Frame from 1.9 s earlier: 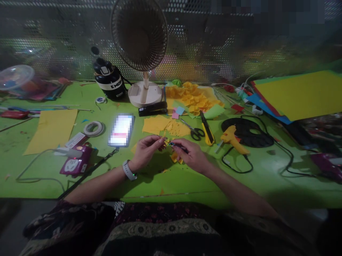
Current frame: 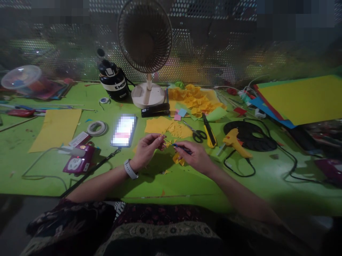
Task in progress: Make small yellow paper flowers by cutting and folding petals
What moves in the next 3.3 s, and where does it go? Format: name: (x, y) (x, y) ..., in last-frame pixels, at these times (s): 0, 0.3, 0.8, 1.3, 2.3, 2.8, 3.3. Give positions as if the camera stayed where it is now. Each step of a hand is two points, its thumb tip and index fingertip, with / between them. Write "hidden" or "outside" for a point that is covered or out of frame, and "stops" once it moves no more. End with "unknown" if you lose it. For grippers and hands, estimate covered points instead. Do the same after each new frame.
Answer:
blue patterned pen: (183, 148) (181, 148) (191, 140) (189, 135) hidden hidden hidden
thin fringed yellow paper piece: (167, 144) (168, 144) (164, 144) (165, 144) (174, 147) (180, 143) (178, 144)
left hand: (163, 138)/(163, 138) (162, 137)/(162, 138) (159, 133)/(160, 135) (162, 138)/(164, 140) (171, 147)/(172, 147) (168, 146)/(169, 142) (176, 168)/(179, 163)
right hand: (176, 149)/(172, 147) (176, 150)/(173, 151) (184, 143)/(184, 142) (187, 137)/(186, 136) (176, 150)/(175, 148) (183, 144)/(184, 145) (185, 150)/(184, 151)

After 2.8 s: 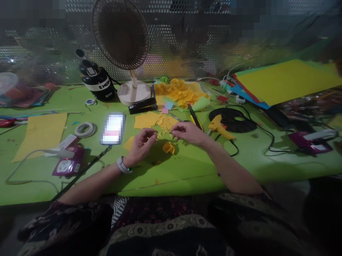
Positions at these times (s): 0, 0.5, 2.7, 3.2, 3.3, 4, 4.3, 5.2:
yellow hot glue gun: (217, 126) (217, 126) (219, 122) (223, 108) (225, 100) (163, 141) (164, 137) (166, 134)
small yellow paper flower: (169, 148) (170, 148) (158, 131) (157, 132) (158, 129) (155, 128) (155, 127) (152, 124)
left hand: (156, 136)/(157, 133) (167, 157)/(168, 152) (156, 135)/(153, 129) (155, 135)/(153, 133) (155, 135)/(153, 132) (153, 133)/(152, 129) (154, 133)/(153, 130) (148, 127)/(148, 128)
right hand: (171, 134)/(171, 135) (174, 140)/(173, 141) (221, 127)/(225, 125) unknown

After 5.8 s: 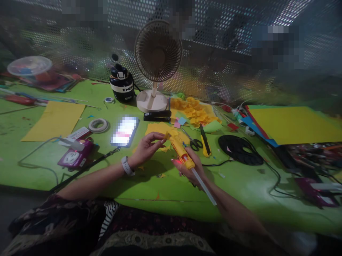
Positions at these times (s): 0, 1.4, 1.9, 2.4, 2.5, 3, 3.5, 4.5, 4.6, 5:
yellow hot glue gun: (181, 151) (182, 152) (182, 152) (182, 153) (182, 153) (182, 153) (180, 152) (223, 154) stops
small yellow paper flower: (168, 136) (168, 136) (168, 136) (168, 137) (168, 137) (168, 137) (168, 135) (170, 142) (171, 143) (173, 144)
left hand: (165, 142)/(163, 140) (165, 143)/(164, 141) (165, 143)/(164, 141) (164, 143)/(164, 141) (164, 143)/(164, 141) (164, 143)/(164, 141) (164, 143)/(165, 142) (167, 145)/(165, 143) (168, 145)/(165, 144) (168, 148)/(166, 147)
right hand: (170, 162)/(182, 159) (171, 161)/(181, 159) (171, 160)/(182, 159) (171, 161)/(183, 160) (171, 161)/(183, 160) (170, 160)/(183, 160) (169, 160)/(184, 160) (218, 160)/(224, 156) (219, 160)/(226, 156) (218, 154)/(216, 152)

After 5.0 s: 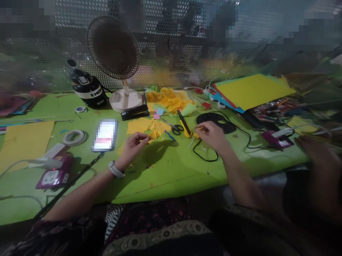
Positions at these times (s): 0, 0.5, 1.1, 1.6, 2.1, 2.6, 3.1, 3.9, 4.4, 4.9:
small yellow paper flower: (153, 134) (153, 137) (157, 144) (155, 143) (158, 143) (156, 142) (155, 143) (155, 143) (157, 142) (154, 142)
thin fringed yellow paper piece: hidden hidden (163, 140) (156, 139) (156, 136) (155, 138) (154, 138) (154, 138) hidden hidden
left hand: (149, 139)/(148, 139) (150, 140)/(148, 141) (153, 142)/(152, 144) (152, 142)/(152, 144) (152, 144)/(152, 143) (152, 145)/(154, 142) (153, 146)/(155, 143) (153, 146)/(155, 144) (154, 147)/(155, 146) (151, 146)/(153, 147)
right hand: (195, 132)/(194, 131) (166, 145)/(165, 144) (169, 141)/(168, 142) (159, 144)/(160, 144) (161, 138)/(161, 136) (158, 144)/(156, 140) (159, 144)/(156, 145) (159, 145)/(156, 145) (163, 139)/(164, 139) (157, 148)/(160, 146)

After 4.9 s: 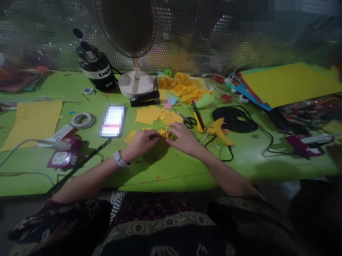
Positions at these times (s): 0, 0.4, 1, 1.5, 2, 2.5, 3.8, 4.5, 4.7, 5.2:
small yellow paper flower: (164, 134) (163, 134) (163, 134) (162, 134) (162, 135) (162, 135) (162, 133) (162, 133) (162, 133) (163, 125)
left hand: (160, 138)/(162, 139) (159, 136)/(160, 137) (160, 136)/(160, 138) (160, 137)/(160, 141) (160, 137)/(160, 140) (159, 138)/(160, 140) (161, 138)/(161, 138) (160, 137)/(160, 139) (160, 137)/(160, 138) (160, 135)/(156, 128)
right hand: (167, 140)/(169, 139) (168, 136)/(169, 138) (167, 138)/(167, 141) (167, 138)/(166, 141) (166, 138)/(166, 140) (166, 139)/(166, 140) (167, 137)/(165, 138) (166, 138)/(165, 139) (166, 137)/(164, 138) (170, 129)/(168, 128)

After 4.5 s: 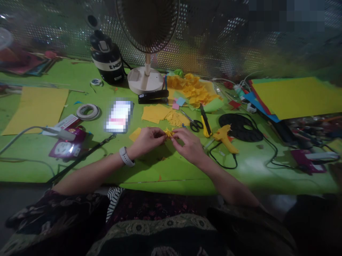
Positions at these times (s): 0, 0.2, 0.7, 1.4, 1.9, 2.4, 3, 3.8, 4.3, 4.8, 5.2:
small yellow paper flower: (168, 134) (168, 134) (172, 126) (171, 128) (171, 131) (172, 131) (172, 131) (172, 132) (172, 132) (173, 128) (172, 128)
left hand: (167, 137)/(166, 139) (167, 138)/(166, 138) (168, 135)/(163, 128) (168, 131)/(165, 131) (169, 132)/(165, 134) (171, 135)/(168, 137) (170, 137)/(169, 139) (169, 138)/(170, 138) (168, 138)/(170, 138) (168, 132)/(168, 133) (169, 131)/(168, 132)
right hand: (173, 139)/(171, 140) (173, 138)/(170, 139) (178, 130)/(175, 129) (176, 132)/(176, 134) (175, 133)/(177, 133) (177, 134)/(178, 131) (175, 136)/(177, 133) (176, 135)/(175, 135) (176, 135)/(175, 136) (180, 131)/(179, 129) (177, 133)/(178, 135)

